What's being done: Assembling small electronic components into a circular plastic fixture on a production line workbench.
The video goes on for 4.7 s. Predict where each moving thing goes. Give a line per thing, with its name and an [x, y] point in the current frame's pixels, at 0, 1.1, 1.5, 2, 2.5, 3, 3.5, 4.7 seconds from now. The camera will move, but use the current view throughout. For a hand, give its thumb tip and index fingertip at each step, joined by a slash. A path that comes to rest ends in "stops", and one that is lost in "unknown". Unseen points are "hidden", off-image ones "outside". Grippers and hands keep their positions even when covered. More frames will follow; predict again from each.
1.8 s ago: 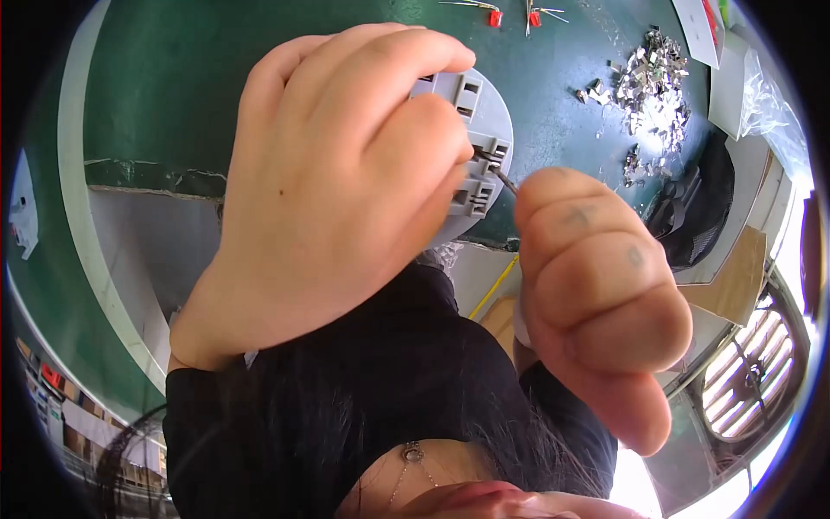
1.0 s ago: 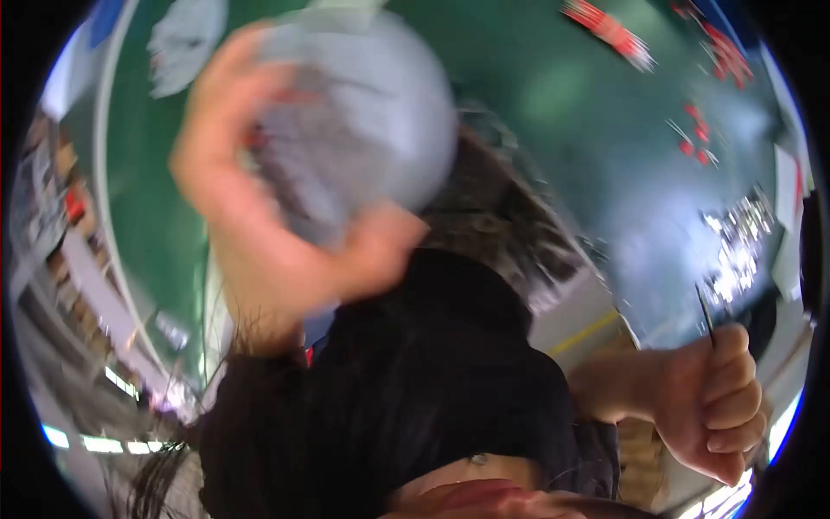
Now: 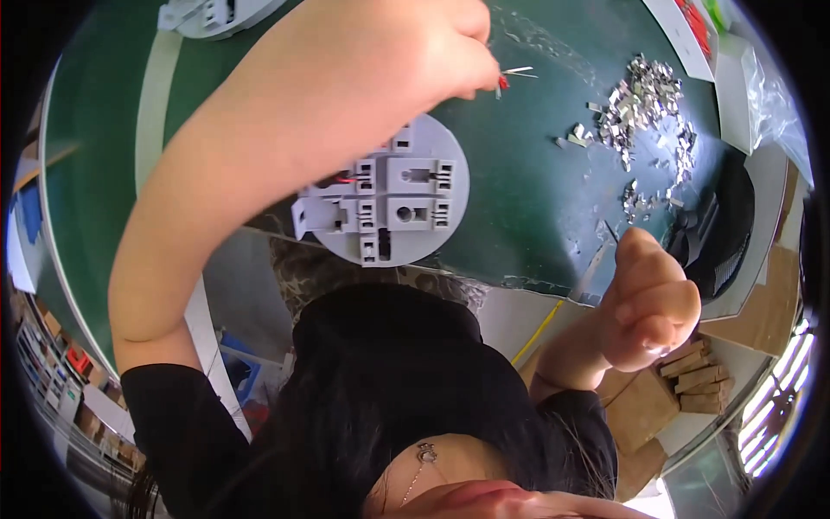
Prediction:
small screwdriver: [612, 234] [529, 314] [530, 294] [528, 262] [519, 265] [513, 273] [464, 284] [576, 258]
round gray plastic fixture: [386, 189] [379, 204] [381, 198] [392, 192] [389, 193] [385, 193] [398, 192] [397, 211]
red LED with wire leads: [503, 80] [407, 190] [416, 190] [425, 190] [427, 193] [424, 196] [424, 191] [426, 212]
small metal contact clip: hidden hidden hidden [472, 199] [464, 198] [460, 200] [444, 191] hidden
left hand: [430, 100]/[473, 59] [370, 189]/[384, 181] [368, 190]/[384, 185] [380, 199]/[387, 192] [378, 200]/[384, 192] [372, 206]/[383, 194] [382, 196]/[389, 191] [371, 208]/[384, 205]
right hand: [643, 351]/[625, 309] [476, 260]/[484, 250] [485, 238]/[490, 225] [479, 214]/[487, 190] [476, 215]/[476, 188] [487, 221]/[469, 189] [496, 224]/[446, 188] [553, 208]/[525, 177]

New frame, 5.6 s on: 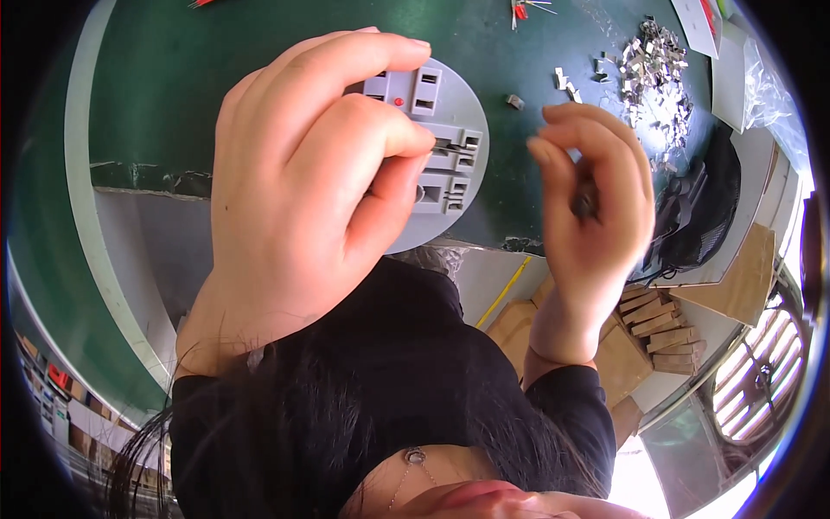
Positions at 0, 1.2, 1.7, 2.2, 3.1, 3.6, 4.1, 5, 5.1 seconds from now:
small screwdriver: [585, 200] [558, 214] [545, 230] [552, 207] [478, 177] [469, 148] [586, 167] [612, 250] [612, 253]
round gray plastic fixture: [405, 153] [422, 156] [427, 159] [427, 148] [426, 158] [423, 150] [72, 288] [84, 323] [85, 325]
red LED with wire leads: [442, 145] [455, 145] [461, 149] [460, 141] [465, 151] [468, 148] hidden hidden hidden
small metal contact clip: hidden [500, 162] [487, 172] [477, 142] hidden hidden hidden hidden hidden
left hand: [379, 140]/[391, 137] [389, 147]/[404, 140] [389, 143]/[405, 138] [406, 141]/[415, 137] [401, 206]/[423, 158] [392, 240]/[437, 133] [92, 267]/[32, 276] [493, 17]/outside [469, 28]/outside
right hand: [530, 137]/[552, 137] [483, 176]/[520, 175] [513, 176]/[522, 164] [515, 179]/[492, 151] [720, 452]/[615, 327] unknown

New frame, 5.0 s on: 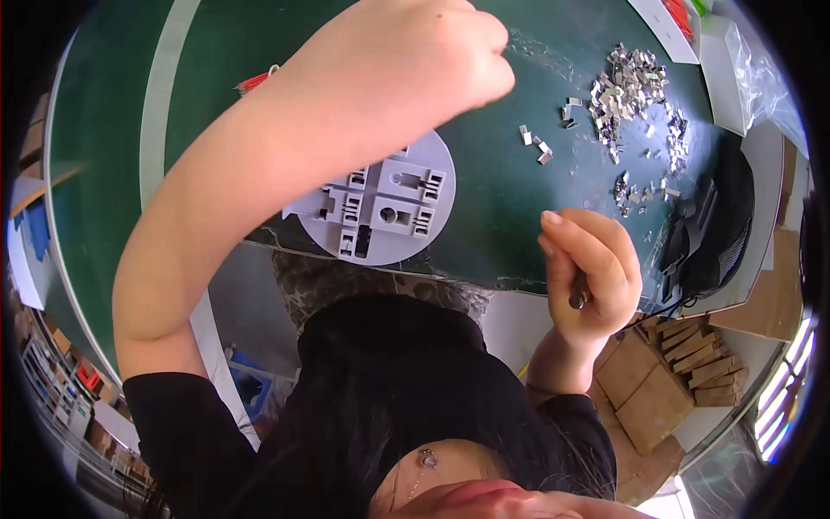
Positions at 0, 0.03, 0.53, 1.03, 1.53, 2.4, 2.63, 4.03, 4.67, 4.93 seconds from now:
small screwdriver: [578, 291] [580, 294] [457, 297] [500, 315] [515, 300] [504, 276] [489, 270] [523, 266] [502, 264] [498, 266]
round gray plastic fixture: [148, 331] [148, 332] [164, 356] stops
round gray plastic fixture: [376, 192] [376, 192] [375, 186] [384, 208] [389, 213] [391, 214] [389, 217] [395, 214] stops
red LED with wire leads: hidden hidden [399, 178] [408, 201] [417, 209] stops
small metal contact clip: hidden hidden hidden [444, 260] [458, 249] [452, 216] [444, 208] hidden hidden hidden
small metal contact clip: hidden hidden hidden hidden hidden hidden hidden [469, 213] [455, 219] [452, 225]
left hand: [452, 102]/[475, 75] [439, 113]/[469, 71] [381, 173]/[379, 164] [376, 201]/[377, 195] [371, 208]/[379, 202] [372, 216]/[373, 211] stops
right hand: [539, 234]/[552, 217] [538, 236]/[550, 219] [452, 241]/[417, 228] [455, 262]/[451, 247] [462, 249]/[463, 235] [484, 227]/[467, 210] [482, 222]/[456, 208] [473, 219]/[475, 204] [460, 226]/[469, 224] [471, 225]/[469, 219]

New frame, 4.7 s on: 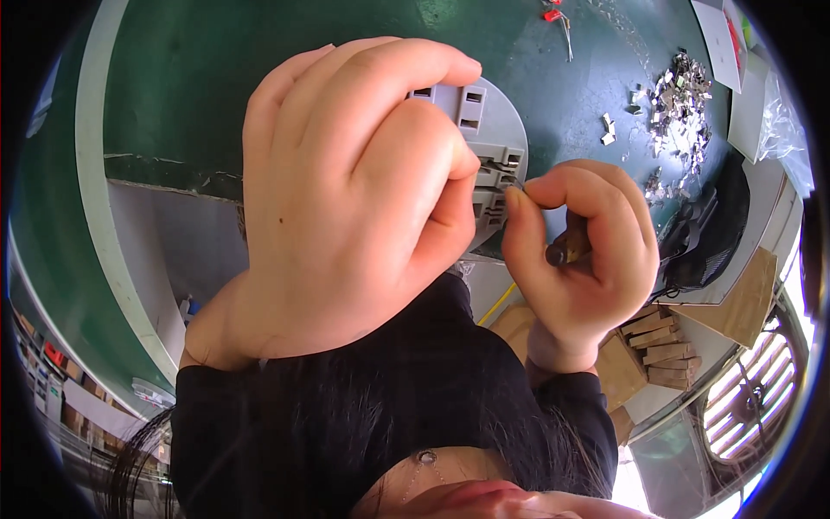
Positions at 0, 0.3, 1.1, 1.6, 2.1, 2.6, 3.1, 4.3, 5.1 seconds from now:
small screwdriver: [568, 247] [567, 249] [686, 274] [550, 215] [530, 186] [516, 194] [536, 195] [621, 273] [636, 176]
round gray plastic fixture: [446, 166] [439, 169] [441, 170] [445, 172] [445, 152] [440, 160] [442, 160] [44, 272] hidden
red LED with wire leads: [488, 165] [489, 167] [500, 158] [496, 162] [502, 157] [508, 153] [509, 157] hidden hidden
small metal contact clip: [517, 184] [514, 191] [524, 149] hidden hidden hidden hidden hidden hidden
left hand: [416, 160]/[436, 159] [416, 164]/[435, 161] [436, 152]/[455, 160] [435, 152]/[445, 155] [419, 231]/[463, 165] [419, 237]/[475, 161] [418, 244]/[474, 167] [67, 252]/[27, 245] outside
right hand: [516, 192]/[541, 195] [532, 194]/[547, 190] [555, 226]/[531, 174] [707, 451]/[635, 370] [704, 474]/[612, 347] [668, 473]/[597, 331] [719, 424]/[636, 336] [720, 353]/[681, 344] [607, 121]/[624, 113]

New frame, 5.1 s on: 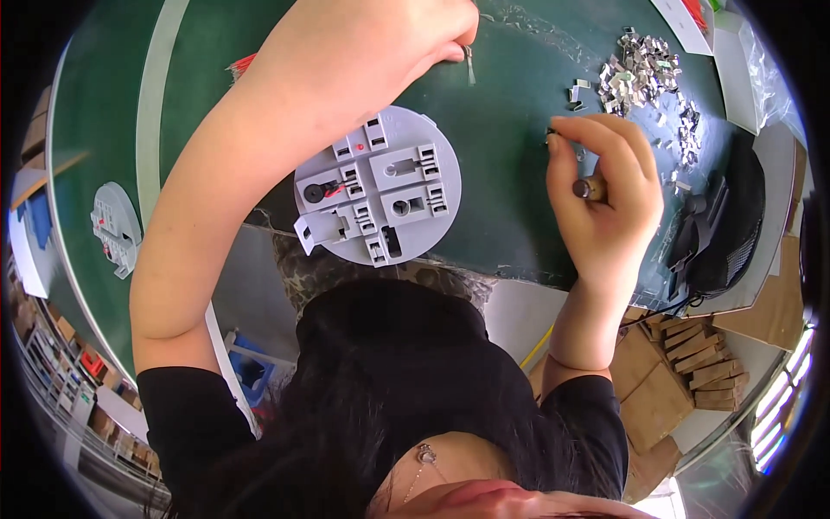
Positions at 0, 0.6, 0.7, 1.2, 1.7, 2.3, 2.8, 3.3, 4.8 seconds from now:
small screwdriver: [590, 188] [494, 287] [512, 283] [515, 268] [493, 233] [460, 241] [454, 238] [432, 234] [528, 206]
round gray plastic fixture: [379, 186] [381, 175] [385, 170] [379, 163] [361, 174] [348, 181] [340, 180] [337, 186] [371, 152]
red LED with wire leads: [467, 54] [394, 168] [410, 155] [411, 150] [384, 164] [378, 170] hidden hidden [394, 139]
small metal contact clip: [551, 132] [509, 162] [498, 169] [457, 199] [433, 171] [409, 174] [409, 167] [398, 169] hidden
small metal contact clip: hidden [575, 134] [575, 134] [575, 134] [575, 134] [575, 134] hidden hidden [503, 168]
left hand: [447, 54]/[459, 32] [358, 170]/[354, 159] [377, 161]/[376, 146] [379, 164]/[382, 142] [344, 178]/[343, 166] [336, 185]/[331, 174] [327, 191]/[325, 175] [328, 191]/[322, 178] [348, 144]/[351, 132]
right hand: [552, 143]/[562, 131] [470, 229]/[459, 220] [483, 224]/[475, 211] [473, 207]/[465, 191] [450, 177]/[445, 155] [436, 188]/[414, 159] [447, 179]/[405, 150] [441, 186]/[396, 159] [463, 162]/[466, 134]

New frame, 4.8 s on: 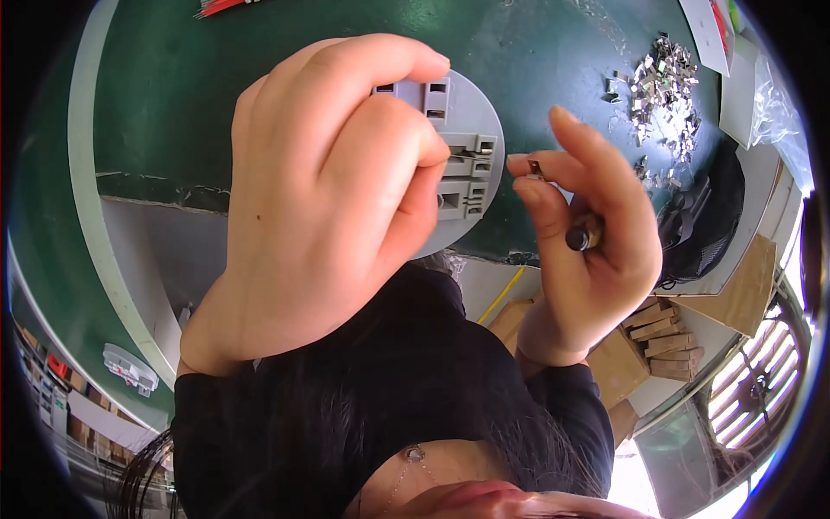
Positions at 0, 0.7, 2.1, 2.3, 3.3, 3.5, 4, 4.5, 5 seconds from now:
small screwdriver: [584, 234] [560, 218] [528, 169] [506, 165] [716, 212] [649, 123] [642, 126] [655, 191] [659, 191]
round gray plastic fixture: [421, 162] [428, 160] [430, 140] [434, 149] [51, 259] [74, 293] [77, 322] [101, 414] [101, 414]
red LED with wire leads: [458, 154] [468, 151] [475, 126] [479, 139] hidden hidden hidden hidden hidden
small metal contact clip: [534, 169] [509, 166] hidden hidden hidden hidden hidden hidden hidden
left hand: [392, 150]/[412, 145] [407, 146]/[419, 142] [426, 119]/[427, 119] [425, 135]/[430, 130] [77, 271]/[38, 277] unknown
right hand: [516, 176]/[528, 151] [493, 181]/[522, 181] [695, 424]/[634, 315] [681, 423]/[600, 291] [675, 148]/[665, 130] [615, 82]/[631, 78] [620, 94]/[633, 94] [635, 132]/[650, 127] [643, 132]/[662, 117]

